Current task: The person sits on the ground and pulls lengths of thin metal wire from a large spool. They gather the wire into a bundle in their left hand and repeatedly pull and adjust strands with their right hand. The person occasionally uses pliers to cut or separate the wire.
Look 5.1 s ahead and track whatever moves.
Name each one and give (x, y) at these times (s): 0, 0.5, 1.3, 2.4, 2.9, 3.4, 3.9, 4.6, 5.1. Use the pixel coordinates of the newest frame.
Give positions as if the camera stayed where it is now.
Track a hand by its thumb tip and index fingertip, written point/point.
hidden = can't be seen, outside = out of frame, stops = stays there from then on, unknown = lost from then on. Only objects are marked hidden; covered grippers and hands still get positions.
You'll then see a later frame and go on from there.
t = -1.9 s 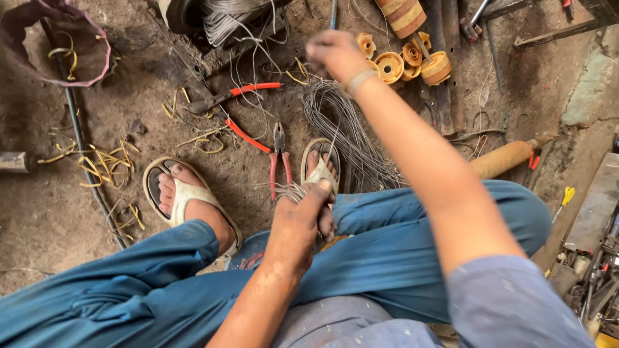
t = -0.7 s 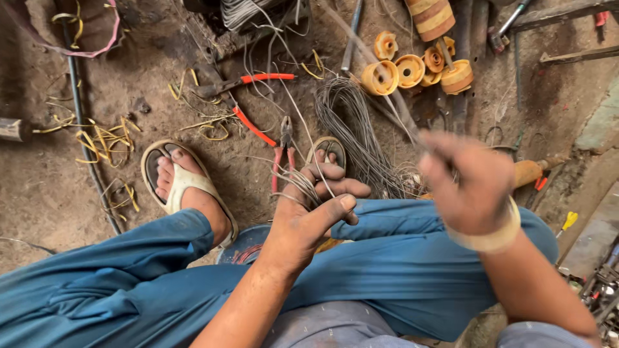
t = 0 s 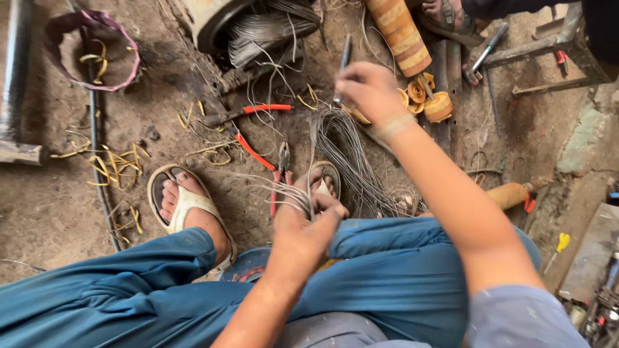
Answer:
bundle of thin grey wire: (298, 198) (303, 196) (302, 194) (273, 195) (287, 185) (324, 202) (363, 238) (400, 210) (439, 126)
left hand: (336, 207)/(320, 172) (333, 211)/(320, 175) (330, 202)/(324, 175) (305, 191)/(292, 167) (300, 208)/(296, 194) (352, 207)/(348, 213) (365, 221)/(379, 212) (389, 212)/(419, 191) unknown
right hand: (340, 86)/(338, 80) (309, 61)/(308, 59) (311, 76)/(312, 72) (333, 96)/(334, 94) (326, 72)/(320, 75) (458, 195)/(462, 169) (382, 258)/(394, 232) (400, 229)/(410, 223) unknown

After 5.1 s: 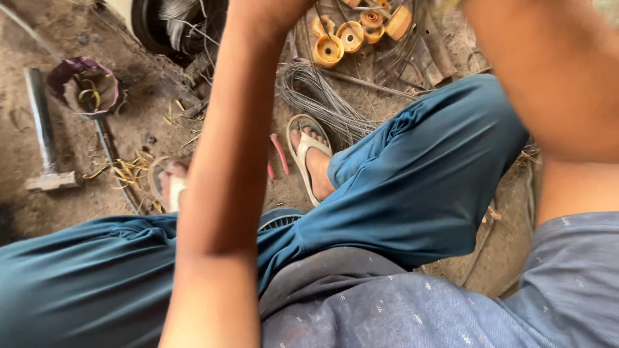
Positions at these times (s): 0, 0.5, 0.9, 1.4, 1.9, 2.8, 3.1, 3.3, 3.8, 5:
bundle of thin grey wire: (338, 21) outside (342, 87) (324, 93) (318, 100) hidden hidden hidden hidden hidden
few loose grey wire strands: hidden hidden hidden hidden (317, 126) outside outside outside outside outside

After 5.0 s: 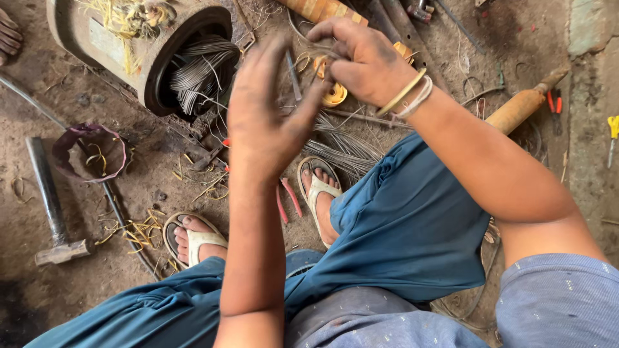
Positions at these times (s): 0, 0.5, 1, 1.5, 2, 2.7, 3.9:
few loose grey wire strands: (327, 58) (324, 52) (353, 22) (310, 26) outside (275, 24) (303, 98)
left hand: (325, 85)/(289, 42) (312, 81)/(313, 80) (327, 62)/(333, 65) outside/(299, 1) outside (239, 25)/(253, 49) (261, 58)/(262, 73)
right hand: (333, 70)/(309, 40) (342, 61)/(320, 47) outside outside (322, 36)/(314, 17) (363, 64)/(359, 55) (301, 118)/(296, 100)

